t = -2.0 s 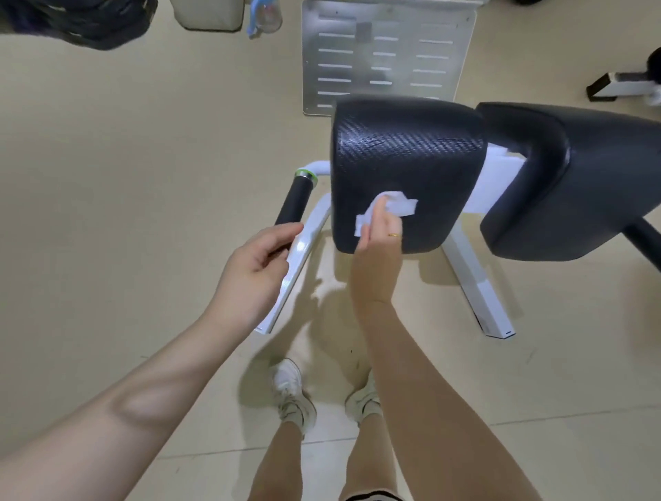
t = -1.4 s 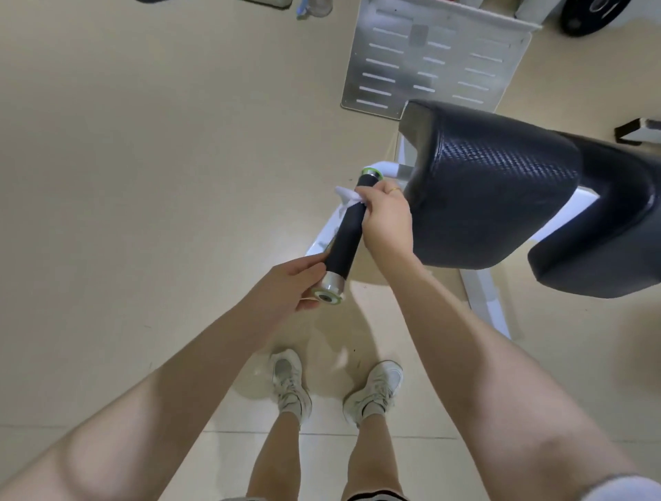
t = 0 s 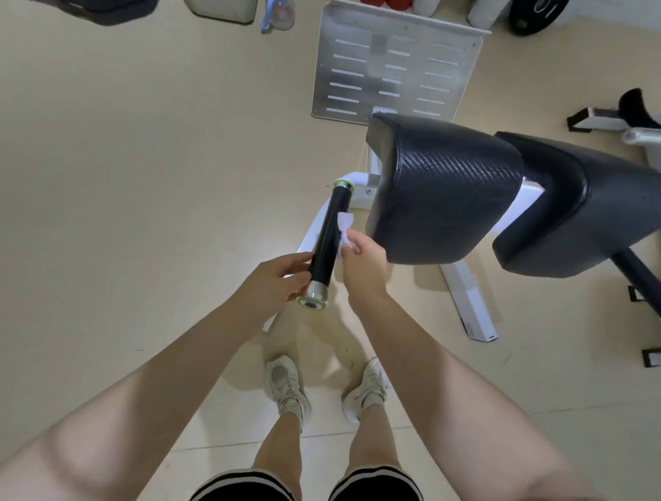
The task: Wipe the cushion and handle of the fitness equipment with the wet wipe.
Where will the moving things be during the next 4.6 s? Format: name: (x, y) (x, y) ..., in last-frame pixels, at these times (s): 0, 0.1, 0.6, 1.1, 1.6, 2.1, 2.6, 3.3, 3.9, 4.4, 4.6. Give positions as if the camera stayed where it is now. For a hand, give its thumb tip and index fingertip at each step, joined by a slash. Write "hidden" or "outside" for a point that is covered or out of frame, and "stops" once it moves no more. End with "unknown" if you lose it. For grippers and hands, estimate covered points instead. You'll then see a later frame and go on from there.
white wet wipe: (345, 225) (345, 248) (472, 288) outside outside outside outside (506, 133) (509, 132) (525, 136) (532, 135)
left hand: (306, 274)/(313, 253) (306, 276)/(315, 258) (457, 269)/(459, 292) (606, 285)/(636, 292) outside outside outside (563, 153)/(536, 153) (557, 152)/(542, 143) (561, 151)/(537, 146) (557, 147)/(527, 129)
right hand: (349, 255)/(346, 259) (351, 269)/(342, 270) (477, 289)/(461, 283) outside outside outside outside (515, 128)/(501, 135) (516, 131)/(507, 138) (533, 133)/(530, 142) (541, 131)/(539, 141)

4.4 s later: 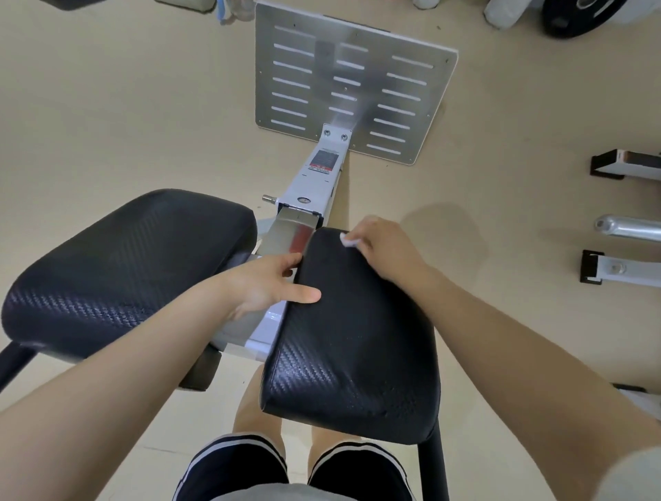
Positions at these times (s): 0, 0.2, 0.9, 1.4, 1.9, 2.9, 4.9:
white wet wipe: (349, 241) (354, 243) (385, 277) (407, 247) (402, 298) (282, 339) (286, 417)
left hand: (321, 298)/(326, 270) (322, 289)/(319, 245) (362, 318)/(323, 271) (365, 321)/(329, 269) (366, 317)/(328, 259) (264, 327)/(292, 333) (251, 394)/(288, 365)
right hand: (357, 240)/(357, 249) (363, 241)/(364, 252) (381, 266)/(406, 288) (411, 250)/(397, 260) (403, 298)/(393, 304) (286, 360)/(274, 336) (296, 446)/(291, 406)

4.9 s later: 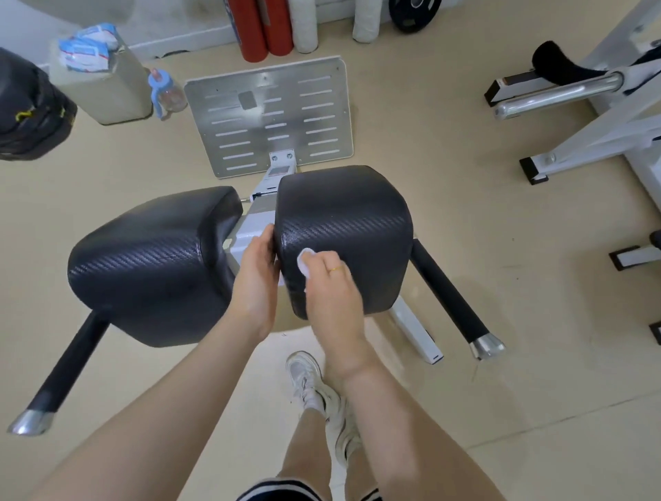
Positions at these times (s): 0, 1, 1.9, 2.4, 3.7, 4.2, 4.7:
white wet wipe: (305, 260) (364, 274) (326, 320) (335, 326) (278, 217) hidden hidden
left hand: (268, 235)/(290, 224) (278, 294)/(294, 267) (295, 296)/(301, 272) (293, 289)/(300, 269) (260, 246)/(276, 231) (258, 205)/(267, 207) (288, 180)/(284, 189)
right hand: (320, 275)/(306, 257) (368, 285)/(356, 277) (333, 333)/(318, 326) (337, 329)/(326, 333) (276, 202)/(275, 225) (266, 187)/(284, 202) (281, 171)/(293, 187)

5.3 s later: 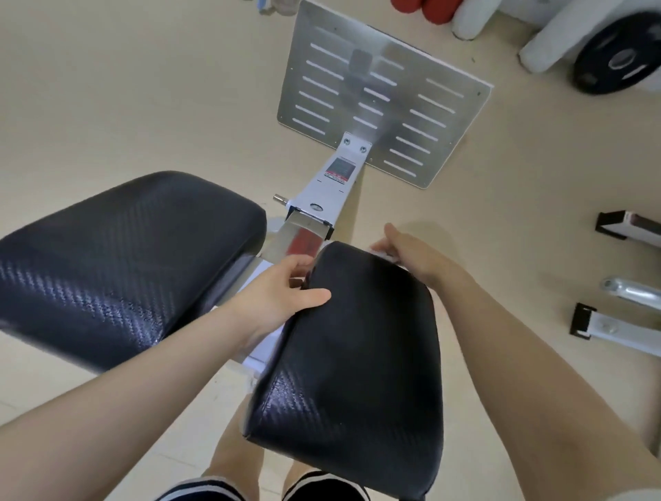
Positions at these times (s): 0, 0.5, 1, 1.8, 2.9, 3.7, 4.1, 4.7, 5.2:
white wet wipe: hidden (439, 345) (445, 402) (433, 483) (232, 428) (213, 474) outside (424, 439) outside
left hand: (339, 293)/(329, 269) (335, 286)/(331, 278) (311, 308)/(314, 314) (278, 355)/(289, 349) (191, 429)/(225, 415) (113, 474)/(134, 492) outside outside/(405, 490) outside/(410, 500)
right hand: (388, 223)/(366, 253) (477, 353)/(436, 350) (438, 412)/(427, 400) (431, 470)/(423, 458) (242, 442)/(228, 445) (219, 494)/(216, 476) outside (426, 446)/(417, 438) outside

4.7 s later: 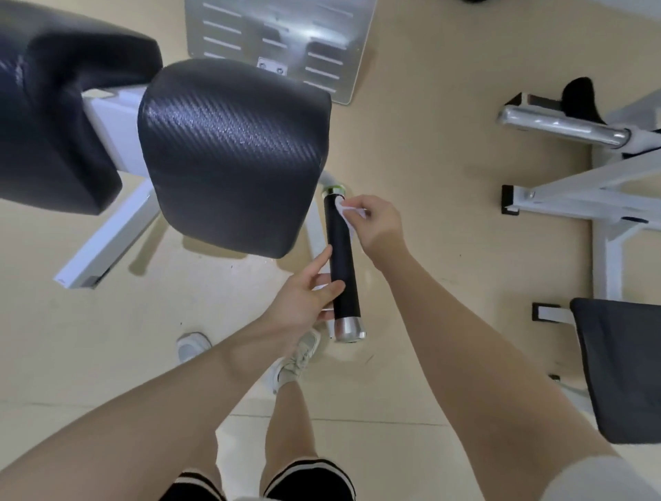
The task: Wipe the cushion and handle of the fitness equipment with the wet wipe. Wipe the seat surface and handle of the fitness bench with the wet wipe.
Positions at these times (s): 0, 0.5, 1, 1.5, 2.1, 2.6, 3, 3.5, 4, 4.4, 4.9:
white wet wipe: (345, 207) (351, 280) (329, 258) (357, 215) (350, 341) outside outside outside outside outside outside
left hand: (341, 280)/(333, 244) (339, 285)/(337, 246) (297, 279)/(309, 273) (343, 285)/(341, 248) (327, 302)/(350, 282) outside outside outside outside outside outside
right hand: (347, 211)/(340, 211) (360, 279)/(349, 283) (338, 254)/(329, 254) (360, 210)/(351, 207) (371, 336)/(365, 331) outside outside outside outside outside outside

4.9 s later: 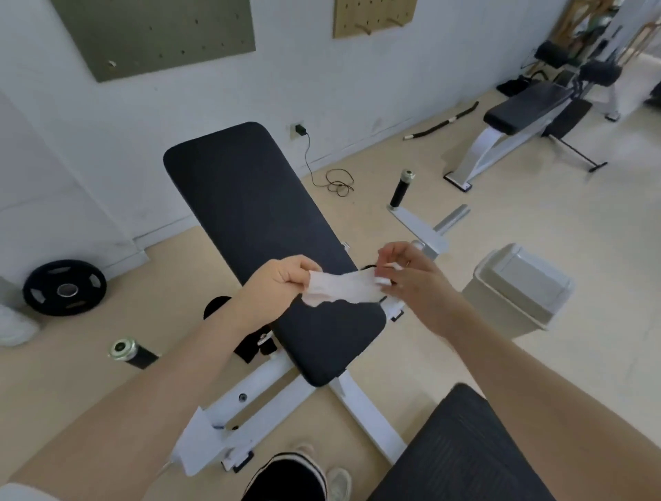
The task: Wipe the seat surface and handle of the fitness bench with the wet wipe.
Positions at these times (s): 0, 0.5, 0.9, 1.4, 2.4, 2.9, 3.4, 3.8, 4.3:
white wet wipe: (344, 287) (309, 210) (288, 179) (254, 168) (206, 200) (195, 180) (189, 148) (230, 191) (222, 176)
left hand: (306, 284)/(327, 290) (284, 200)/(291, 185) (286, 173)/(285, 166) (228, 192)/(207, 177) (209, 204)/(171, 181) (209, 203)/(177, 179) (209, 204)/(177, 179) (226, 202)/(189, 187) (240, 200)/(192, 189)
right hand: (379, 277)/(374, 257) (318, 210)/(325, 218) (288, 172)/(280, 178) (253, 162)/(254, 165) (228, 203)/(211, 201) (216, 186)/(205, 186) (203, 150)/(193, 151) (243, 193)/(233, 190) (247, 182)/(231, 179)

